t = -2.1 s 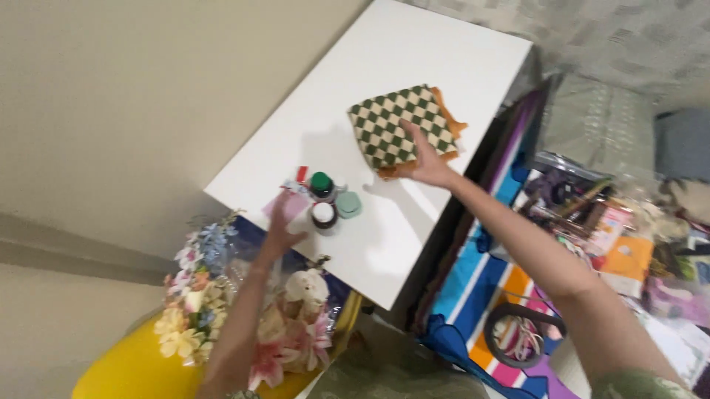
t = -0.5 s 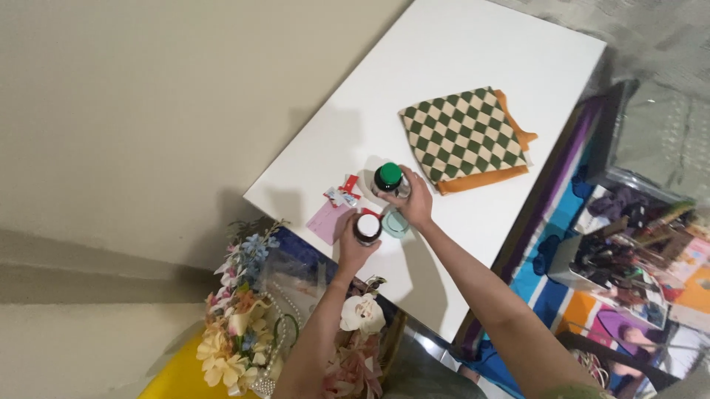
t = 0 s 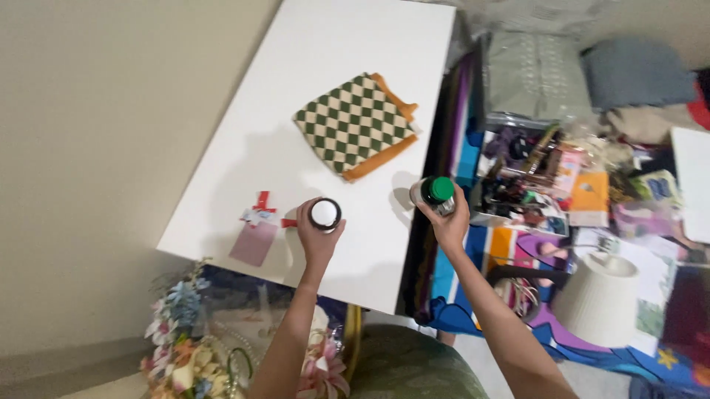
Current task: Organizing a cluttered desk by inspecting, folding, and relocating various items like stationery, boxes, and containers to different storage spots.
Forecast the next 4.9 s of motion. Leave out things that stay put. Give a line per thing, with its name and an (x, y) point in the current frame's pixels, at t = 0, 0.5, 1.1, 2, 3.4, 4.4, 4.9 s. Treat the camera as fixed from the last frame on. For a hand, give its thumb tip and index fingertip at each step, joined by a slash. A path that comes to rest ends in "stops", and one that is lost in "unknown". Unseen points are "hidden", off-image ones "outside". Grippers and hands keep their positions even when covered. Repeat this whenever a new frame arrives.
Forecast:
dark bottle with white cap: (324, 215) (445, 234) (465, 242) (485, 229) stops
dark bottle with green cap: (438, 193) (484, 233) (490, 236) (521, 236) (506, 229) stops
small clear bottle with white cap: (419, 195) hidden hidden hidden (494, 246) stops
pink notepad: (253, 243) (253, 243) (253, 243) (253, 243) (258, 236) (261, 226) (255, 222)
red and white wrappers: (261, 211) (261, 211) (261, 211) (261, 211) (255, 205) (273, 195) (290, 199)
left hand: (342, 222)/(320, 200) (453, 248)/(443, 222) (474, 255)/(465, 230) (465, 246)/(460, 214) (269, 250)/(242, 232) (260, 237)/(251, 235) (260, 228)/(230, 217)
right hand: (420, 201)/(446, 180) (463, 236)/(496, 224) (475, 240)/(504, 238) (493, 233)/(528, 243) (274, 197)/(267, 185) (272, 194)/(278, 197) (288, 197)/(286, 197)

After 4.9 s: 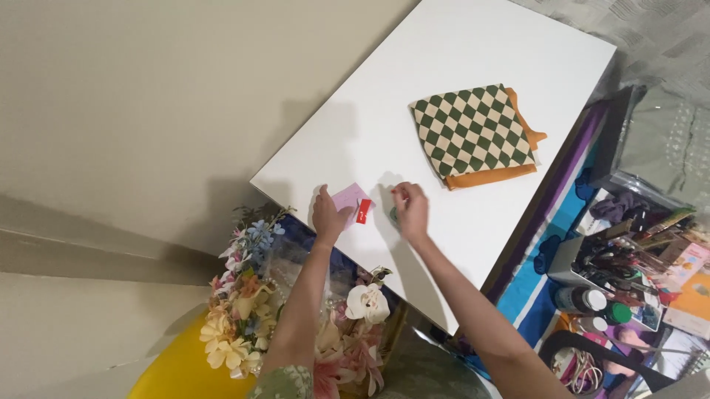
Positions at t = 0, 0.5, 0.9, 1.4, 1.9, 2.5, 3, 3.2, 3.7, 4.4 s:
mint green container: (395, 215) (395, 215) (395, 215) (405, 217) (479, 212) outside outside outside (701, 382) outside
pink notepad: (349, 202) (351, 217) (355, 216) (385, 206) (472, 188) outside outside outside hidden hidden
red and white wrappers: (399, 194) (366, 204) (421, 195) (425, 219) (499, 222) outside outside outside outside hidden
left hand: (350, 209)/(326, 187) (344, 222)/(342, 216) (346, 222)/(336, 206) (409, 240)/(393, 203) (480, 233)/(473, 193) outside outside outside/(708, 363) (700, 386)/outside (681, 287)/(701, 263)
right hand: (394, 190)/(391, 189) (363, 218)/(360, 208) (415, 199)/(418, 196) (421, 217)/(416, 207) (493, 222)/(490, 209) outside outside outside outside outside

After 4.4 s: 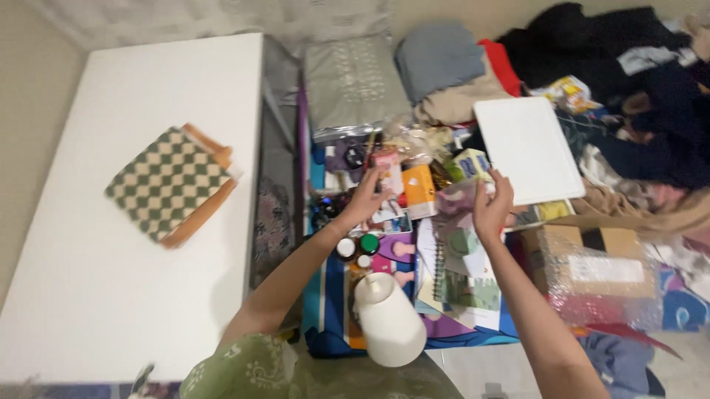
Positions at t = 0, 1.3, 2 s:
green checkered cloth with orange border: (172, 185) (169, 194) (170, 200)
left hand: (391, 192)/(389, 167) (147, 265)/(139, 254) (150, 224)/(147, 228)
right hand: (479, 180)/(488, 167) (203, 178)/(209, 162) (194, 184)/(225, 168)

